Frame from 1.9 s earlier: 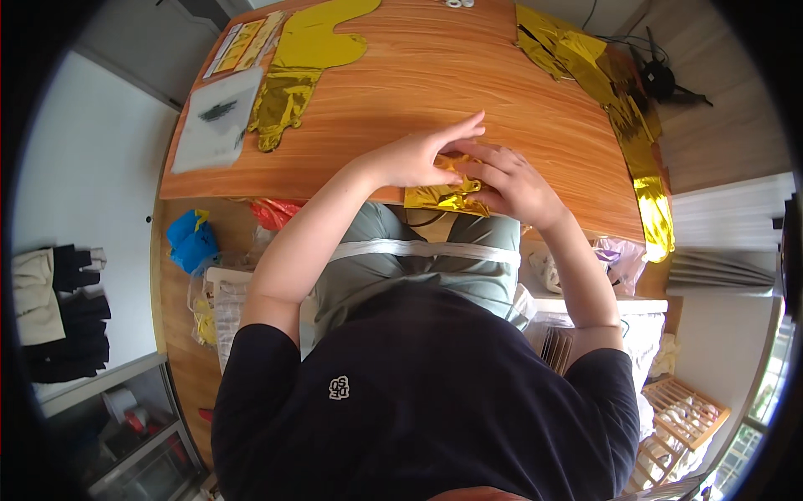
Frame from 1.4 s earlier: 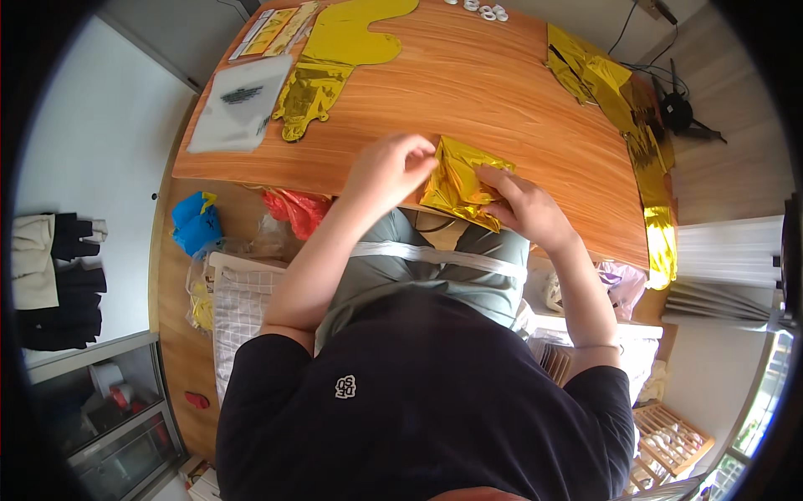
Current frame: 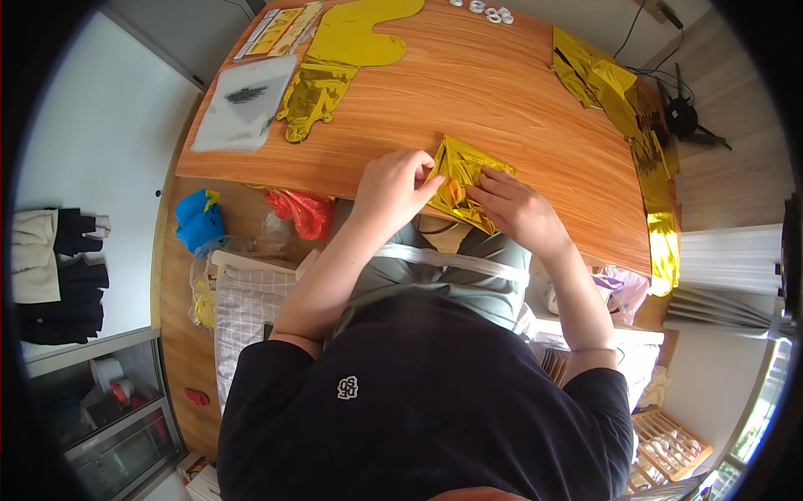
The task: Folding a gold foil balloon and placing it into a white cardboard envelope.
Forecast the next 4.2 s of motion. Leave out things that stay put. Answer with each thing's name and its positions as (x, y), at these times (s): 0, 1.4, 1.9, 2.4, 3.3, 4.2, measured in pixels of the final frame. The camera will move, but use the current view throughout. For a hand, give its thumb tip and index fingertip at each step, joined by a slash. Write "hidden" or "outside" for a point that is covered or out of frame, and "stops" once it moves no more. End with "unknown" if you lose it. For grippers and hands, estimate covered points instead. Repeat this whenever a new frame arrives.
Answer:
left hand: (436, 177)/(424, 169) (444, 177)/(452, 165) (445, 180)/(458, 169) (444, 180)/(455, 170) (435, 184)/(443, 164) (444, 185)/(458, 170)
right hand: (486, 210)/(471, 188) (502, 178)/(498, 165) (503, 174)/(498, 163) (494, 186)/(490, 173) (494, 188)/(487, 168) (498, 185)/(494, 168)

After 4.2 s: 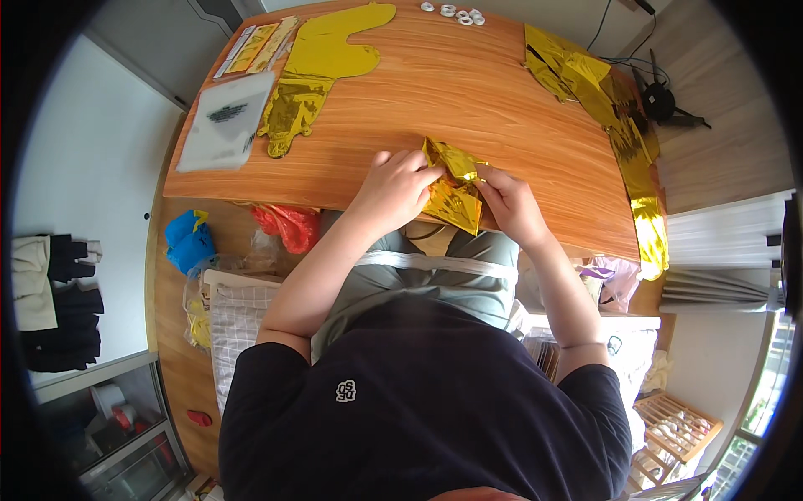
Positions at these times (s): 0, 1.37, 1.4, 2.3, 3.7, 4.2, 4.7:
folded gold foil balloon: (454, 184) (447, 185) (446, 185) (449, 184) (489, 199) stops
left hand: (426, 189)/(439, 173) (401, 205)/(394, 202) (402, 205)/(395, 203) (410, 211)/(421, 197) (361, 171)/(368, 154) (285, 53)/(278, 43) (282, 51)/(287, 42)
right hand: (478, 184)/(473, 169) (466, 199)/(455, 182) (466, 199)/(455, 182) (472, 194)/(462, 183) (454, 227)/(437, 202) (478, 234)/(467, 210) (480, 232)/(466, 207)

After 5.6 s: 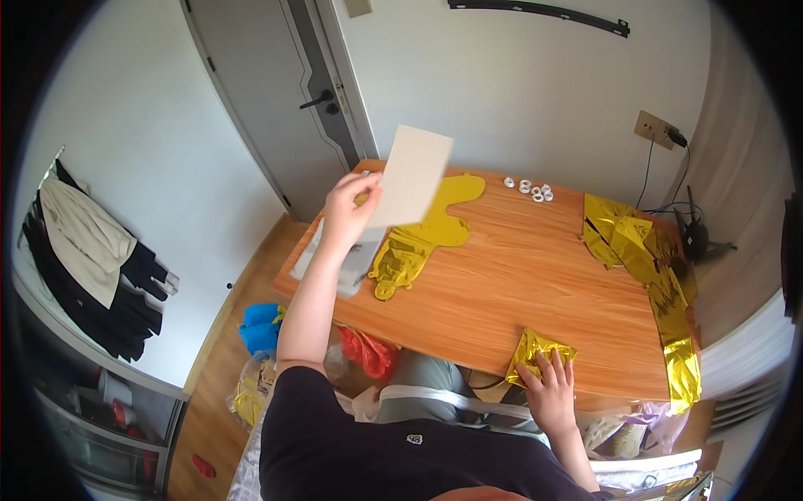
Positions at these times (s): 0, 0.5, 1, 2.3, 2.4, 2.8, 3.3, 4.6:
folded gold foil balloon: (541, 358) (541, 358) (541, 358) (541, 358) (541, 358) (541, 358) (541, 358) (521, 325)
white cardboard card: (412, 178) (462, 328) (470, 337) (483, 306) (483, 306) (483, 306) (483, 306) (484, 325)
left hand: (375, 187)/(380, 171) (444, 295)/(448, 294) (452, 309)/(460, 305) (366, 343)/(366, 341) (366, 344)/(365, 344) (354, 339)/(354, 337) (539, 212)/(539, 203) (479, 340)/(475, 297)
right hand: (529, 385)/(521, 366) (531, 378)/(521, 359) (527, 377)/(519, 359) (540, 387)/(529, 365) (540, 386)/(528, 364) (536, 381)/(527, 363) (539, 391)/(526, 370) (541, 319)/(529, 312)

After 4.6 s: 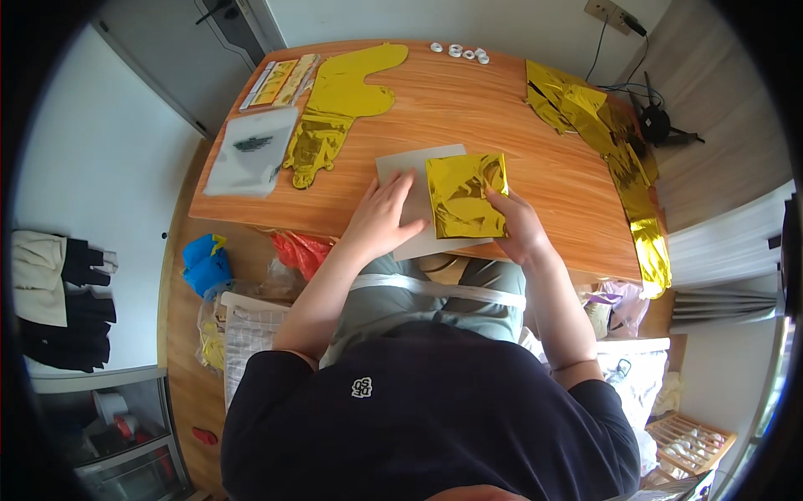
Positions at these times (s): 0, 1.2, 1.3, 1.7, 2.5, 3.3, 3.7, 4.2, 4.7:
folded gold foil balloon: (467, 195) (445, 201) stops
left hand: (421, 219)/(408, 171) (434, 226)/(424, 182) (434, 227)/(425, 182) (434, 226)/(426, 181) (430, 239)/(433, 188) (421, 230)/(428, 179) (419, 237)/(429, 174) (447, 244)/(458, 184) (447, 235)/(462, 198)
right hand: (490, 187)/(474, 181) (463, 199)/(472, 169) (466, 196)/(477, 167) (481, 186)/(482, 163) (439, 222)/(440, 178) (437, 237)/(439, 179) (437, 239)/(439, 178) (444, 221)/(447, 173) (462, 238)/(456, 165)

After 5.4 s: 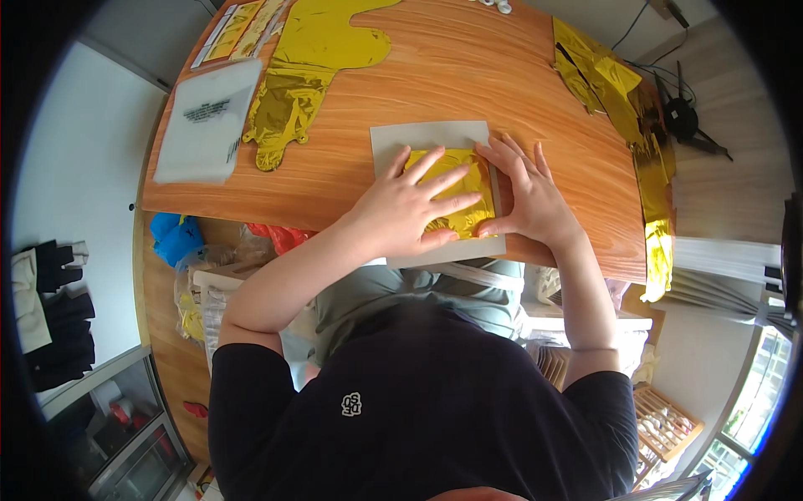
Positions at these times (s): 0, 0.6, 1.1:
right hand: (478, 235)/(487, 144) (485, 252)/(490, 152) (468, 275)/(474, 248)

